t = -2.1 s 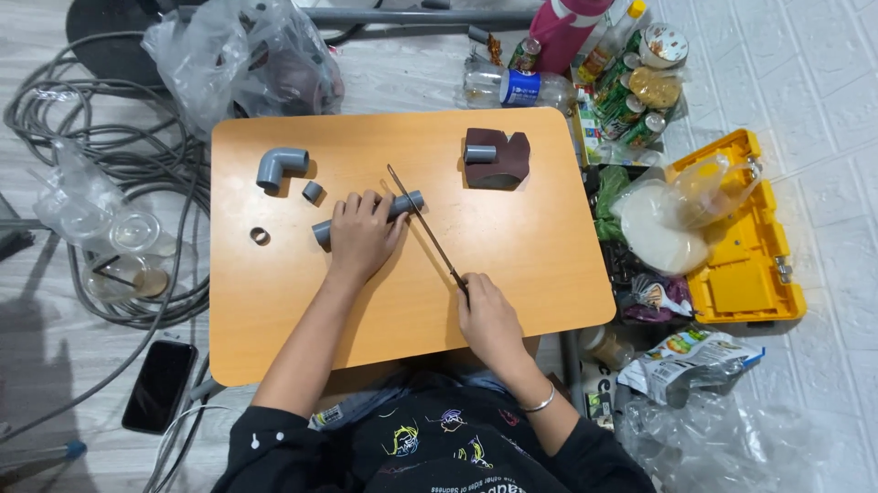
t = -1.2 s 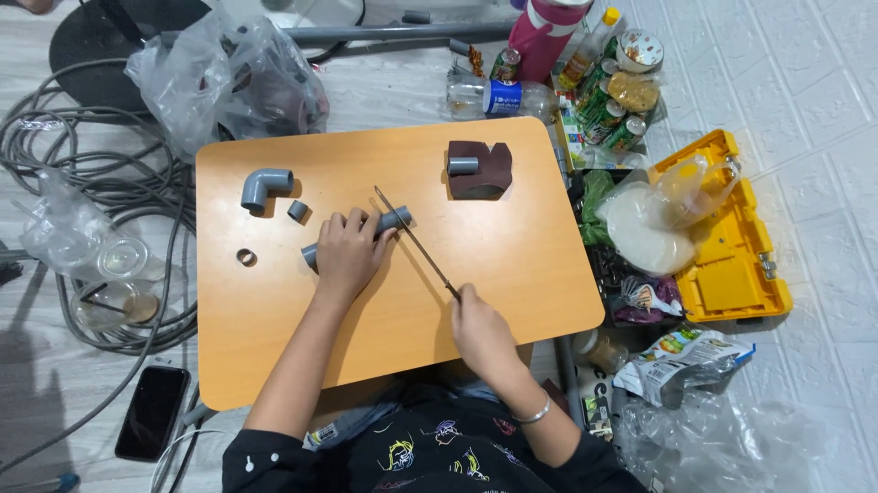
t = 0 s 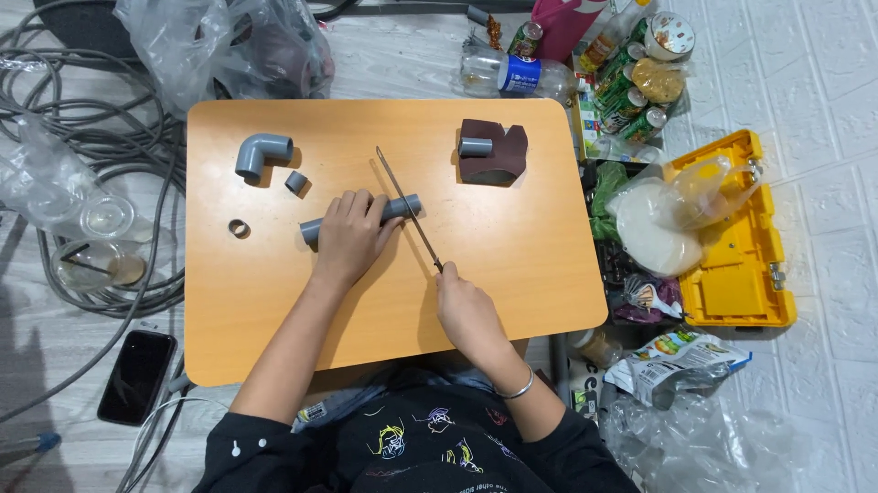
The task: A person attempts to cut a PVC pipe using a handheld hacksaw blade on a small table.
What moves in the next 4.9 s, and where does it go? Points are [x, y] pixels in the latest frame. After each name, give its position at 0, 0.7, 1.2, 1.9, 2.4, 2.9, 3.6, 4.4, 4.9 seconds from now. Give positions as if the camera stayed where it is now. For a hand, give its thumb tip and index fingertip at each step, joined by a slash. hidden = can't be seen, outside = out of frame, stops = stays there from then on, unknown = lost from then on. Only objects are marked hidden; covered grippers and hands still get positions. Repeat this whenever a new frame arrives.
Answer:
right hand: [442, 278]/[444, 287] [438, 280]/[444, 288] [440, 279]/[444, 289] [428, 257]/[434, 270] [436, 262]/[440, 276] [437, 265]/[443, 277] [437, 257]/[442, 270] [435, 264]/[441, 277] [456, 289]/[457, 296]

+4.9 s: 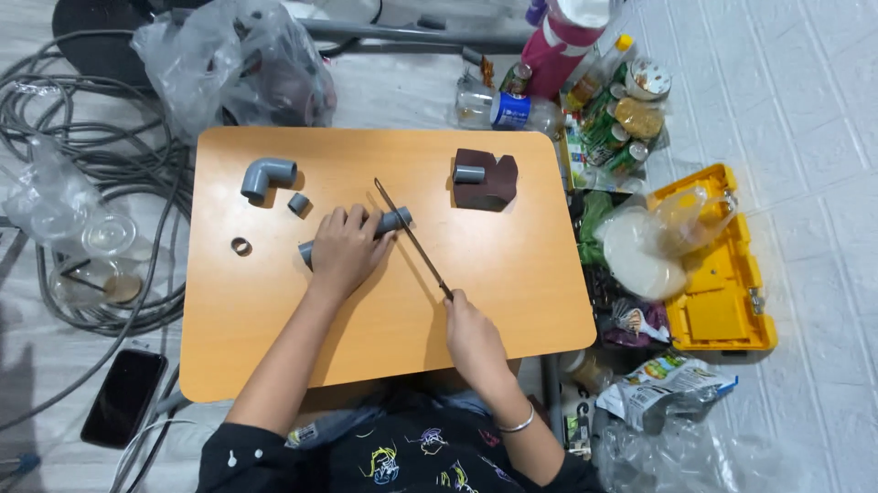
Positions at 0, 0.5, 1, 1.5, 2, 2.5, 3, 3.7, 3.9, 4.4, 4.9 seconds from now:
hacksaw blade with black handle: [418, 248] [408, 219] [416, 242] [408, 226] [411, 229] [413, 220] [404, 224] [421, 251] [425, 244] [409, 228] [409, 245]
left hand: [390, 231]/[377, 212] [400, 236]/[388, 219] [389, 228]/[376, 213] [396, 238]/[385, 220] [392, 231]/[378, 212] [403, 240]/[392, 224] [389, 236]/[377, 220] [384, 220]/[370, 204] [383, 221]/[367, 207] [393, 242]/[381, 226] [382, 231]/[368, 217]
right hand: [450, 301]/[451, 308] [428, 273]/[431, 283] [439, 294]/[443, 310] [429, 274]/[432, 286] [432, 277]/[439, 290] [430, 268]/[435, 284] [426, 269]/[430, 285] [445, 302]/[453, 309] [457, 289]/[464, 302] [429, 282]/[433, 289] [435, 299]/[440, 311]

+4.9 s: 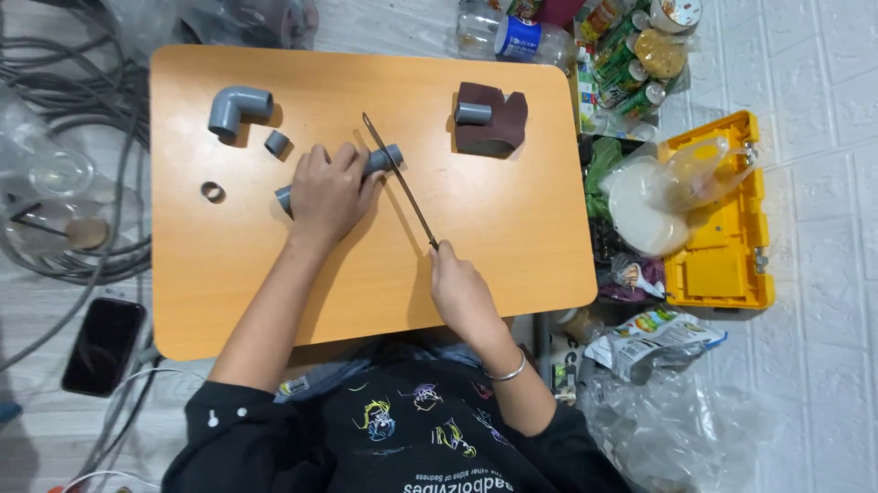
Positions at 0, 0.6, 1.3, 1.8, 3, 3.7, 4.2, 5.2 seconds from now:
long gray PVC pipe: [339, 178] [365, 199] [347, 177] [346, 174] [364, 192] stops
left hand: [376, 172]/[361, 156] [402, 199]/[392, 178] [385, 174]/[372, 154] [384, 173]/[372, 153] [403, 192]/[390, 169] stops
right hand: [434, 253]/[438, 265] [429, 236]/[431, 249] [432, 245]/[429, 265] [429, 239]/[429, 257] [514, 324]/[512, 314] [509, 316]/[520, 301] [511, 323]/[515, 313] [504, 331]/[526, 306]

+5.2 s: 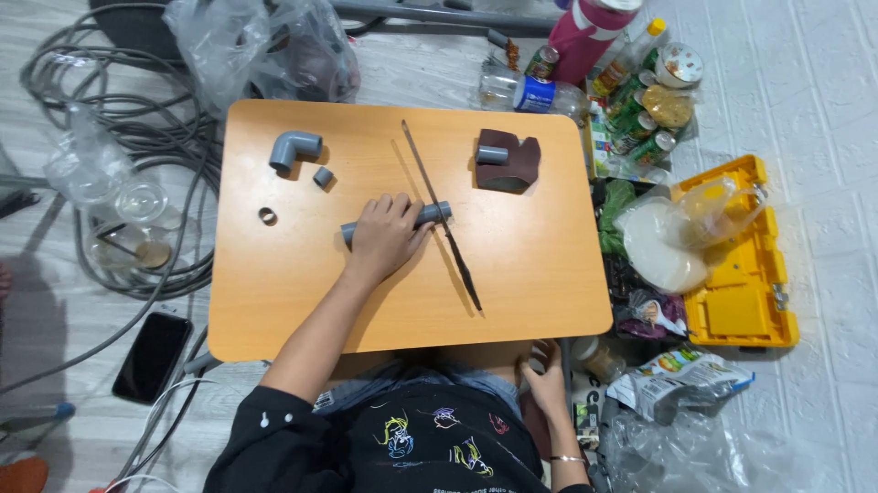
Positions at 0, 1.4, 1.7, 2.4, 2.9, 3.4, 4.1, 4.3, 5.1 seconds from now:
hacksaw blade with black handle: [443, 219] [443, 219] [443, 219] [441, 221] [436, 204] [444, 232] [439, 225] [434, 202] [439, 215]
right hand: [521, 361]/[542, 337] [464, 414]/[473, 387] [406, 400]/[410, 384] [457, 282]/[463, 272] [452, 252]/[454, 264] [465, 292]/[468, 306] [457, 278]/[462, 294] [450, 256]/[456, 270] [454, 266]/[458, 282]

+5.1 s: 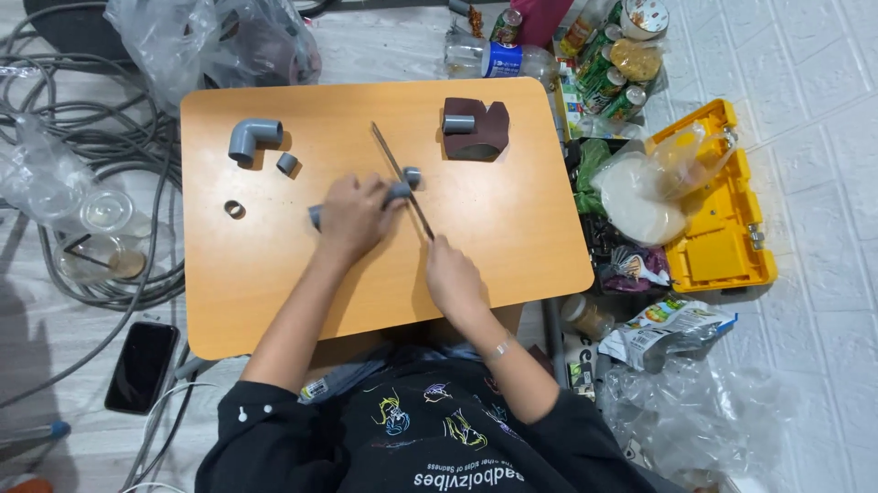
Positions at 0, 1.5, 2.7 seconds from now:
hacksaw blade with black handle: [410, 194] [497, 220] [431, 188]
long gray PVC pipe: [358, 204] [334, 193] [334, 193]
small gray PVC ring offcut: [412, 177] [394, 136] [349, 124]
short gray PVC pipe piece: [460, 123] [460, 123] [410, 139]
left hand: [398, 204]/[386, 187] [400, 148]/[390, 124] [338, 133]/[345, 118]
right hand: [431, 244]/[437, 259] [539, 257]/[546, 238] [408, 152]/[416, 133]

